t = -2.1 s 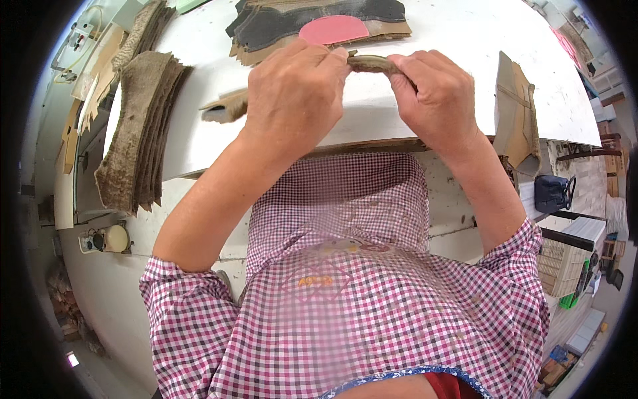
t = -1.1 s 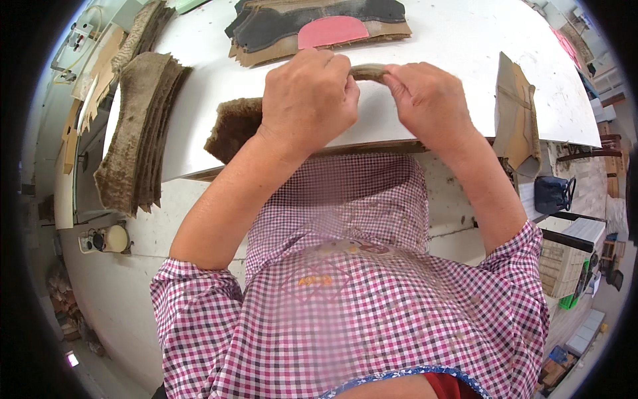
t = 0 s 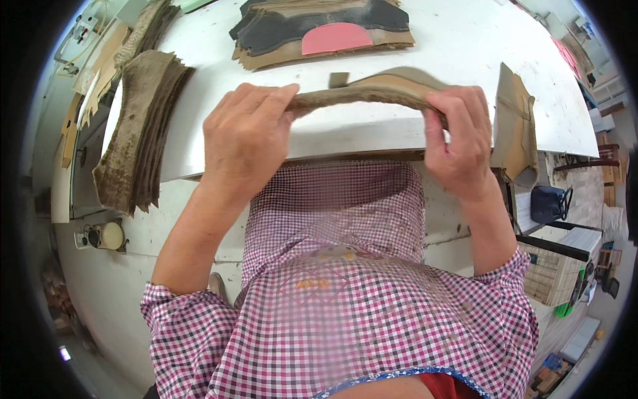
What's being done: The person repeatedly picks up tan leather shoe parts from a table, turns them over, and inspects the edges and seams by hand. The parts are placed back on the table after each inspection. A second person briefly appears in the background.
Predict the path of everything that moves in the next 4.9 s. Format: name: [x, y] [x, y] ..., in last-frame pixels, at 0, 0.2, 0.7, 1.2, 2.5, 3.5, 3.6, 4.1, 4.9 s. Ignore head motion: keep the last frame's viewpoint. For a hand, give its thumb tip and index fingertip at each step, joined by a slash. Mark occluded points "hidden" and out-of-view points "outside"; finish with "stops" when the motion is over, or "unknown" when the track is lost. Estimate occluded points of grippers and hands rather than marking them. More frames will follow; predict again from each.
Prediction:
tan leather shoe upper with fur lining: [359, 94] [345, 100] [298, 113] [316, 166] [303, 114] [344, 239] [347, 241] [368, 289] [363, 239]
left hand: [289, 108]/[303, 87] [261, 119]/[269, 100] [271, 126]/[272, 120] [284, 104]/[318, 107] [307, 153]/[308, 129] [340, 240]/[342, 229] [341, 242]/[343, 231] [356, 295]/[357, 284] [342, 246]/[352, 225]
right hand: [428, 111]/[429, 100] [441, 118]/[442, 110] [365, 133]/[355, 105] [363, 111]/[339, 102] [366, 148]/[373, 139] [377, 233]/[377, 222] [377, 235]/[378, 223] [372, 277]/[379, 295] [392, 236]/[390, 213]

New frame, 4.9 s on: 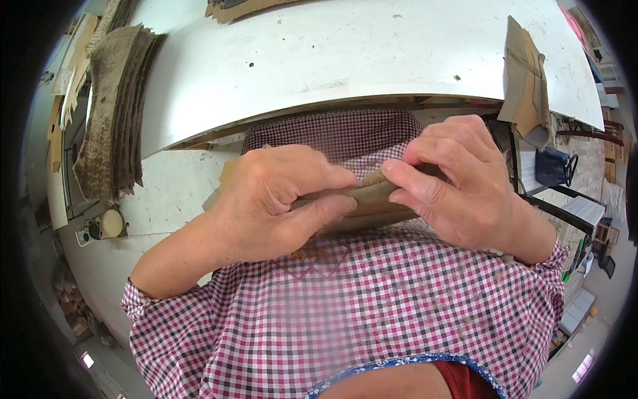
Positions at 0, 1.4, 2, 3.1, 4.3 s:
tan leather shoe upper with fur lining: [364, 201] [352, 154] [355, 177] [227, 44] [82, 118]
left hand: [339, 210]/[350, 184] [317, 168]/[325, 146] [321, 196]/[326, 179] [262, 53]/[267, 54] [113, 114]/[86, 100]
right hand: [398, 196]/[397, 169] [386, 169]/[385, 131] [382, 187]/[392, 181] [284, 125]/[267, 73] outside

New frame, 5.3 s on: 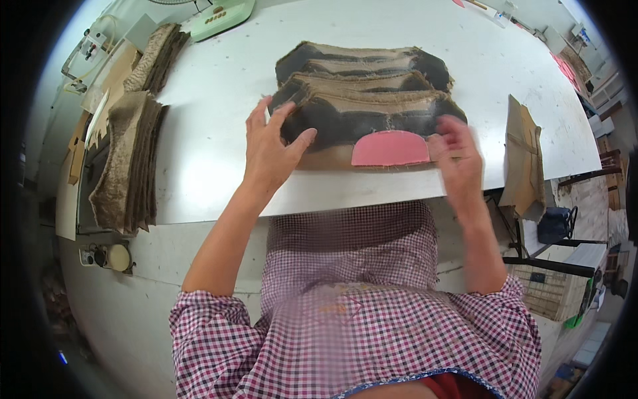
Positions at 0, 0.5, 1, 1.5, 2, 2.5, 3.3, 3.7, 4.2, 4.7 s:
tan leather shoe upper with fur lining: [369, 128] [383, 158] [464, 136] [342, 144] [358, 189] [357, 196] [334, 186] [336, 188] [343, 204] [358, 206]
tan leather shoe upper with gray-backed lining: hidden [354, 125] [349, 109] [390, 136] stops
stack of tan and black shoe uppers: [364, 95] [364, 104] [349, 90] [387, 120] stops
left hand: [311, 135]/[290, 105] [385, 201]/[390, 191] [387, 127]/[377, 100] [340, 152]/[372, 140] [307, 194]/[337, 193] [329, 232]/[362, 216] [341, 232]/[368, 205] [346, 243]/[369, 213] [301, 247]/[328, 196] [303, 196]/[339, 179]
right hand: [431, 143]/[443, 120] [390, 145]/[386, 144] [499, 177]/[490, 141] [383, 219]/[404, 169] [427, 198]/[414, 188] [394, 190]/[384, 184] [404, 217]/[406, 202] [407, 226]/[410, 216] [416, 239]/[423, 234] [437, 190]/[419, 142]

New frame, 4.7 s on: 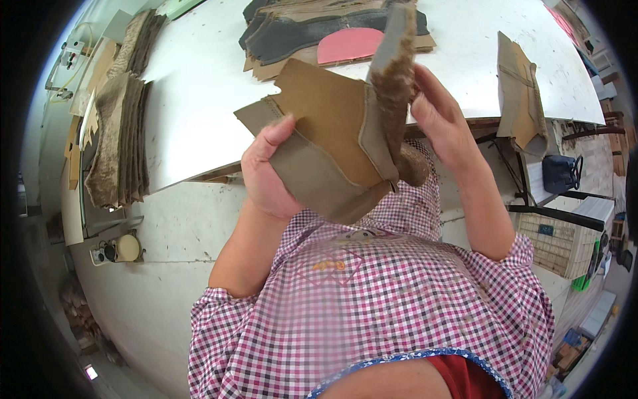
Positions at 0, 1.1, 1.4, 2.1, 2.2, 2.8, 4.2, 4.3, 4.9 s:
tan leather shoe upper with fur lining: [339, 135] [327, 138] [320, 140] [332, 146] [334, 145] [340, 148] [343, 104] [338, 110] [324, 116]
left hand: [272, 121]/[309, 100] [261, 125]/[297, 91] [256, 136]/[292, 103] [289, 138]/[315, 116] [291, 138]/[317, 115] [314, 146]/[339, 123] [348, 193]/[365, 149] [338, 193]/[354, 145] [322, 174]/[333, 134]
right hand: [415, 97]/[395, 61] [376, 152]/[393, 122] [379, 163]/[388, 148] [375, 164]/[384, 153] [376, 161]/[385, 151] [387, 142]/[404, 150] [421, 112]/[393, 124] [427, 103]/[404, 109] [414, 76]/[407, 72]

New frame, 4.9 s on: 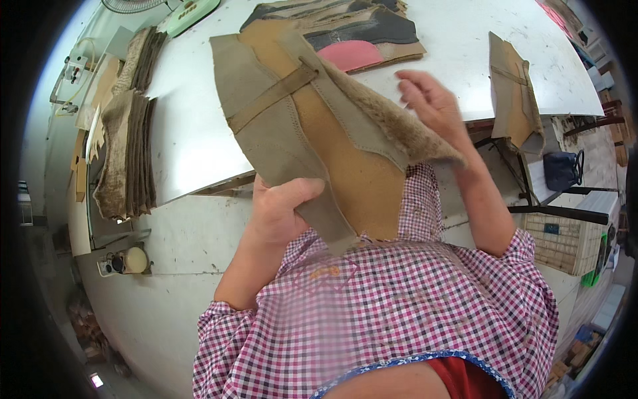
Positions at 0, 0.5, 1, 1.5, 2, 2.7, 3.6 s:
tan leather shoe upper with fur lining: [314, 130] [299, 123] [306, 117] [309, 114] [313, 116] [331, 107] [342, 104]
left hand: [314, 184]/[323, 145] [307, 183]/[314, 147] [320, 179]/[323, 145] [340, 174]/[333, 148] [348, 177]/[339, 154] [365, 186]/[355, 158] [376, 201]/[365, 174]
right hand: [403, 85]/[397, 81] [379, 162]/[388, 138] [381, 181]/[387, 170] [382, 171]/[391, 161] [381, 171]/[382, 159] [394, 154]/[388, 139] [403, 94]/[393, 94]

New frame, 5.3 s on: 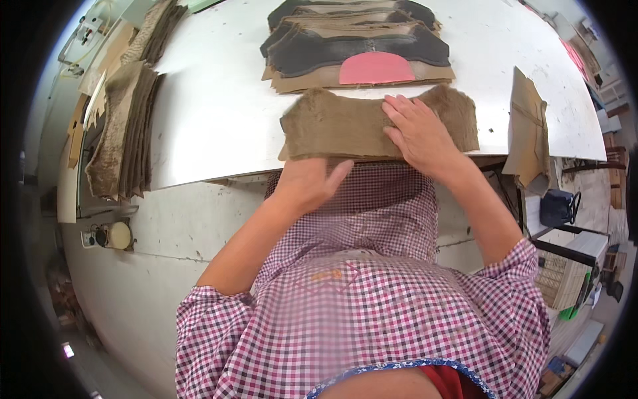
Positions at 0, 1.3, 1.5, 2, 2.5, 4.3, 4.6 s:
tan leather shoe upper with fur lining: [377, 124] [366, 125] [380, 119] [377, 128] [202, 85] [183, 117] [183, 117]
tan leather shoe upper with gray-backed lining: [359, 60] [359, 60] [359, 60] [359, 60] [359, 60] [388, 122] [350, 123]
left hand: [346, 164]/[330, 145] [286, 116]/[284, 85] [339, 104]/[335, 72] [365, 128]/[360, 94] [175, 88]/[179, 107] [345, 77]/[387, 72] [321, 109]/[354, 99]
right hand: [388, 133]/[385, 107] [340, 141]/[342, 104] [337, 135]/[341, 98] [429, 123]/[451, 96] [486, 132]/[480, 120] [432, 160]/[409, 140] [395, 162]/[410, 106]

